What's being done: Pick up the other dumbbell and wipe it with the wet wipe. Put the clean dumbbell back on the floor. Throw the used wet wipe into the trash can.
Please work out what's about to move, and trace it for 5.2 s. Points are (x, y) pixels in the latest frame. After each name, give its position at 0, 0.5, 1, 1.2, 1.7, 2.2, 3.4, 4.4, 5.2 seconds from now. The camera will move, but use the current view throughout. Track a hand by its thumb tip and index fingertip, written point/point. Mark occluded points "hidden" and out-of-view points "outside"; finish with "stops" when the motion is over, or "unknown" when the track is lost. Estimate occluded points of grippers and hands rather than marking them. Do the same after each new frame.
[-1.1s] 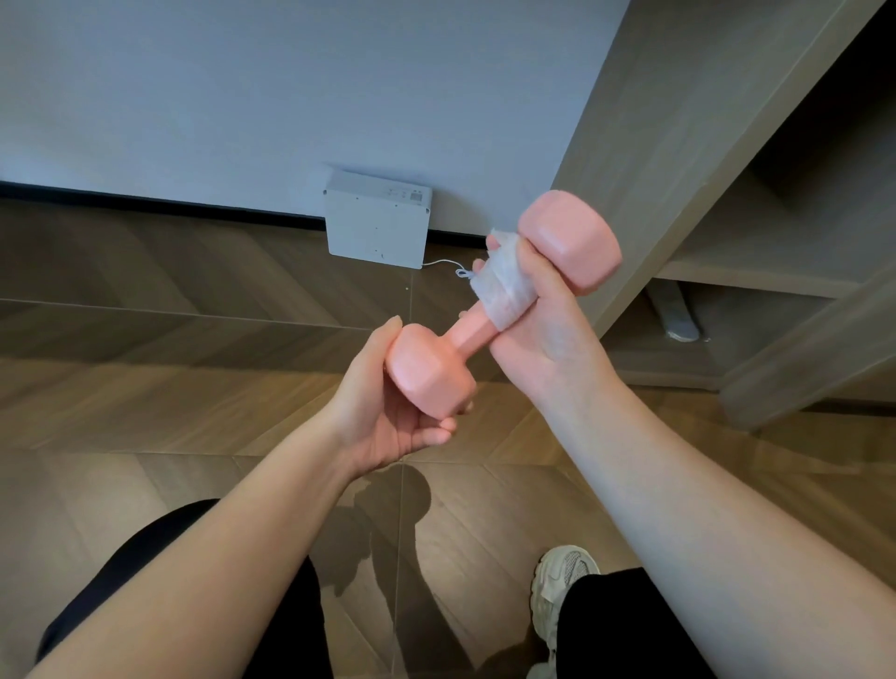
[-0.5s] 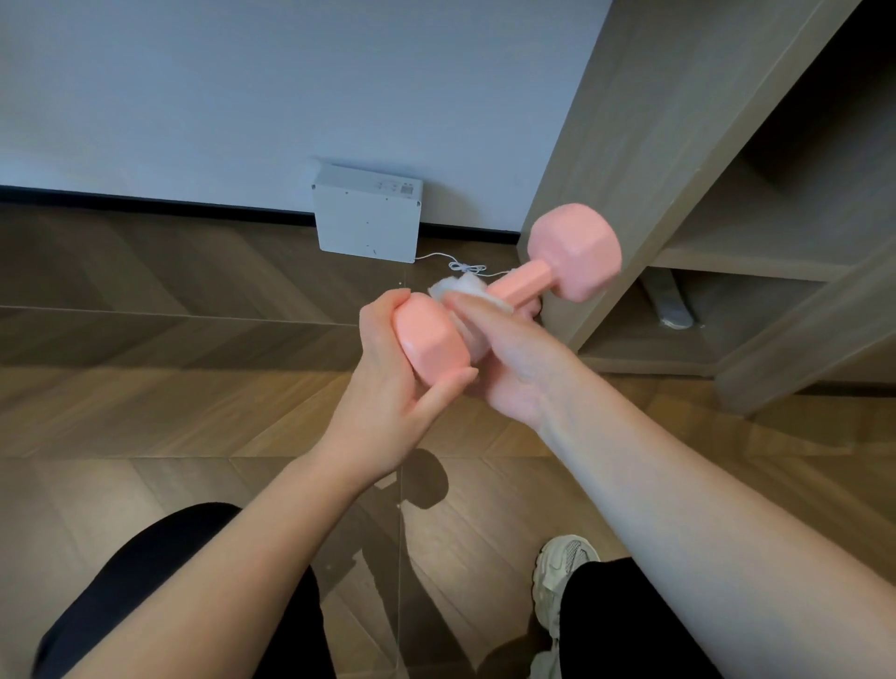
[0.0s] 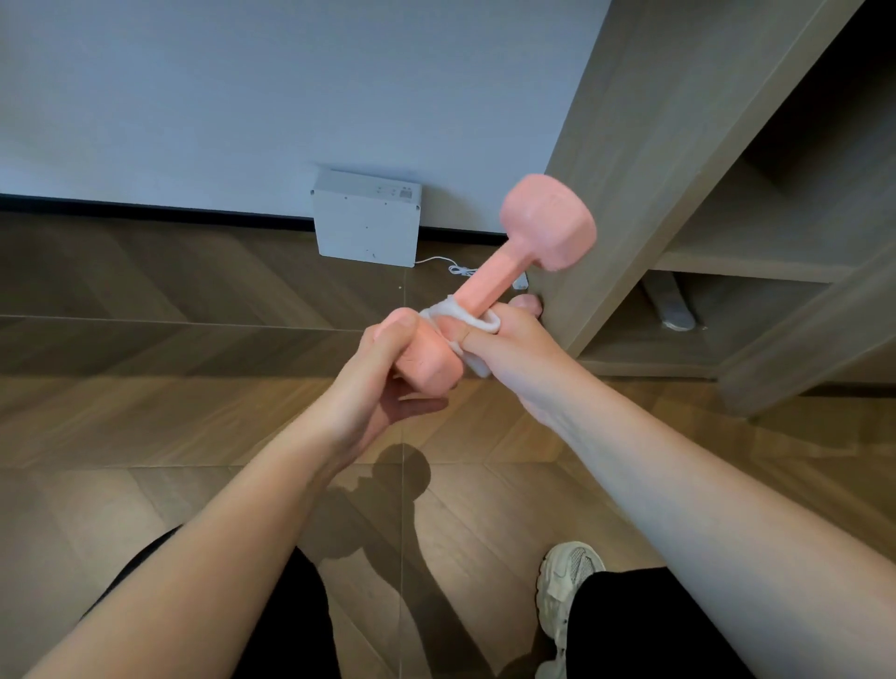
pink dumbbell: (487, 284) (474, 322) (485, 348) (484, 351) (489, 345) (490, 343) (500, 326) stops
white wet wipe: (465, 321) (477, 348) (544, 372) (555, 369) (541, 363) (536, 357) (535, 357) (526, 286) hidden
left hand: (415, 318)/(445, 329) (485, 286)/(489, 300) (496, 321)/(496, 324) (486, 329)/(479, 327) (493, 320)/(483, 327) (494, 318)/(481, 328) (504, 363)/(510, 343) (488, 284)/(491, 292) unknown
right hand: (440, 321)/(440, 329) (455, 350)/(464, 367) (538, 370)/(542, 363) (562, 375)/(552, 358) (542, 369)/(548, 366) (544, 354)/(538, 340) (543, 356)/(540, 347) (549, 293)/(547, 297) unknown

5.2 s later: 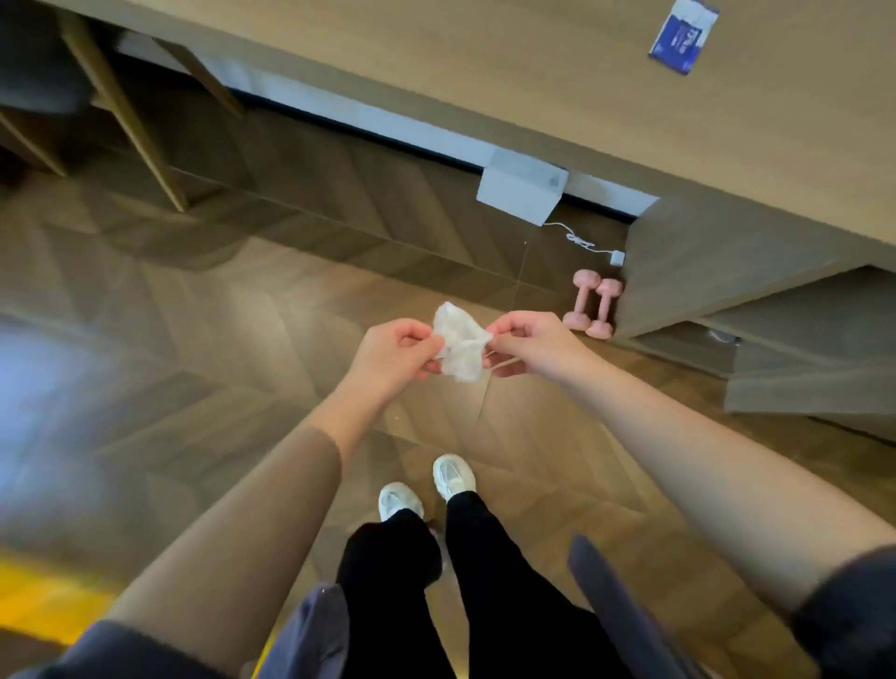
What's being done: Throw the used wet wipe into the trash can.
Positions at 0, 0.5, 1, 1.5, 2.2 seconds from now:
white wet wipe: (461, 342) (190, 244) outside outside outside
left hand: (437, 341)/(437, 343) (152, 247)/(152, 248) outside outside outside
right hand: (487, 342)/(485, 342) (227, 239)/(229, 244) outside outside outside

